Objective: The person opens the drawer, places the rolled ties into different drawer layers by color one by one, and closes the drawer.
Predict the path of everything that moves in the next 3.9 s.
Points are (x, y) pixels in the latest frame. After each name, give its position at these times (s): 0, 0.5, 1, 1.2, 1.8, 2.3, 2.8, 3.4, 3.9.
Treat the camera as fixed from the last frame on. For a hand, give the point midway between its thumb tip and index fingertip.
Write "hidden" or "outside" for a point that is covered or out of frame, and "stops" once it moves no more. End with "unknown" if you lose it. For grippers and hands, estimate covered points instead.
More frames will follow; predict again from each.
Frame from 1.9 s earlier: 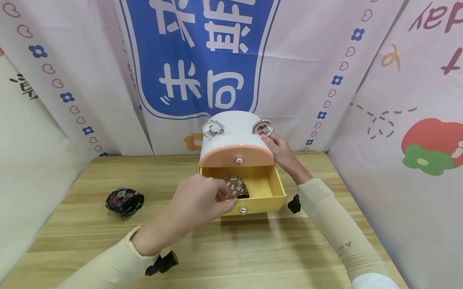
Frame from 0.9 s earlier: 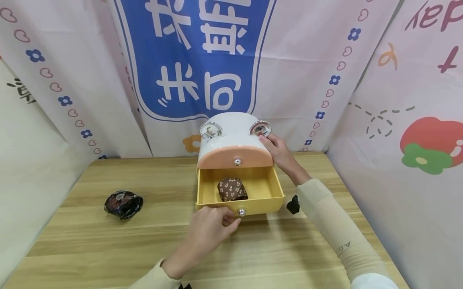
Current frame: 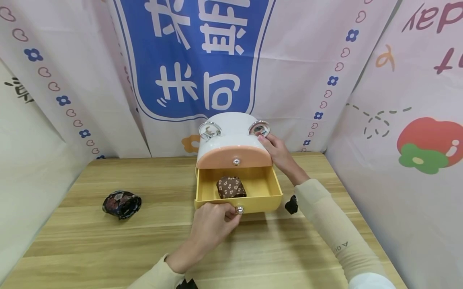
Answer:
yellow drawer: (245, 201) (243, 195) (242, 186) (242, 183) (241, 177) stops
left hand: (233, 214) (232, 207) (230, 196) (230, 194) (229, 186) (229, 184) (229, 183) (226, 195) (228, 201)

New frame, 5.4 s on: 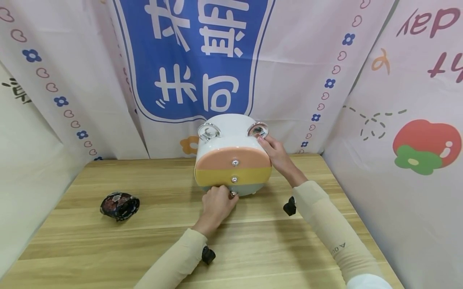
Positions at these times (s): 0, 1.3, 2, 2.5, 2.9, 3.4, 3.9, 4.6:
green drawer: (241, 190) (241, 190) (241, 192) (241, 194) (240, 197) (239, 199) (238, 204) (236, 208)
left hand: (225, 198) (226, 198) (226, 200) (226, 203) (226, 207) (226, 211) (228, 219) (228, 227)

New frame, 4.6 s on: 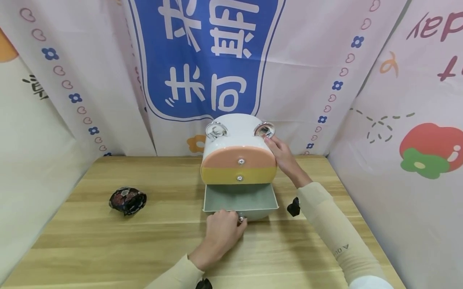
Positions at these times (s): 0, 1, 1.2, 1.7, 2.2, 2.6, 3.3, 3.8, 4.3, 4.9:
left hand: (233, 225) (235, 231) (235, 232) (227, 239) (187, 218) (139, 201) (107, 200) (113, 203) stops

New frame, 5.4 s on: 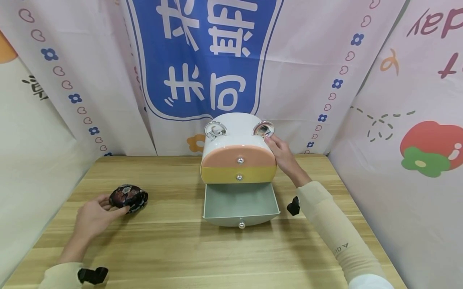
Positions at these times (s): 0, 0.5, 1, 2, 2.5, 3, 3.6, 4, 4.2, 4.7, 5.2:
rolled black floral tie: (129, 198) (134, 195) (147, 193) (186, 192) (208, 194) (224, 196) (234, 197) (239, 199) (242, 198) (246, 200) (239, 198)
left hand: (113, 201) (119, 198) (135, 196) (174, 195) (197, 195) (213, 198) (223, 200) (228, 201) (232, 200) (234, 204) (224, 201)

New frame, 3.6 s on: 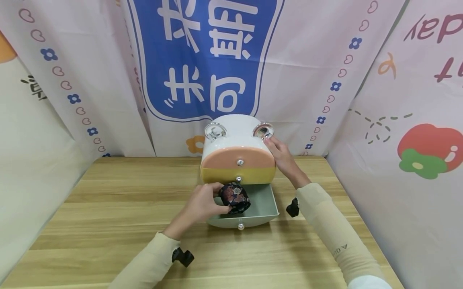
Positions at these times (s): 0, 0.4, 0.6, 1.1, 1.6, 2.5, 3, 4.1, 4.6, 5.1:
rolled black floral tie: (235, 198) (240, 200) (243, 199) (246, 201) (240, 199) stops
left hand: (223, 201) (228, 202) (231, 202) (234, 205) (224, 203) (222, 230) (228, 238) (234, 230) (234, 225) (234, 218)

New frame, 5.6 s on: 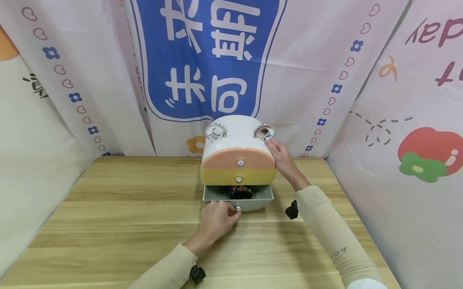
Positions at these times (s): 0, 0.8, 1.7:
green drawer: (242, 203) (243, 196) (244, 191)
left hand: (233, 213) (233, 205) (232, 200)

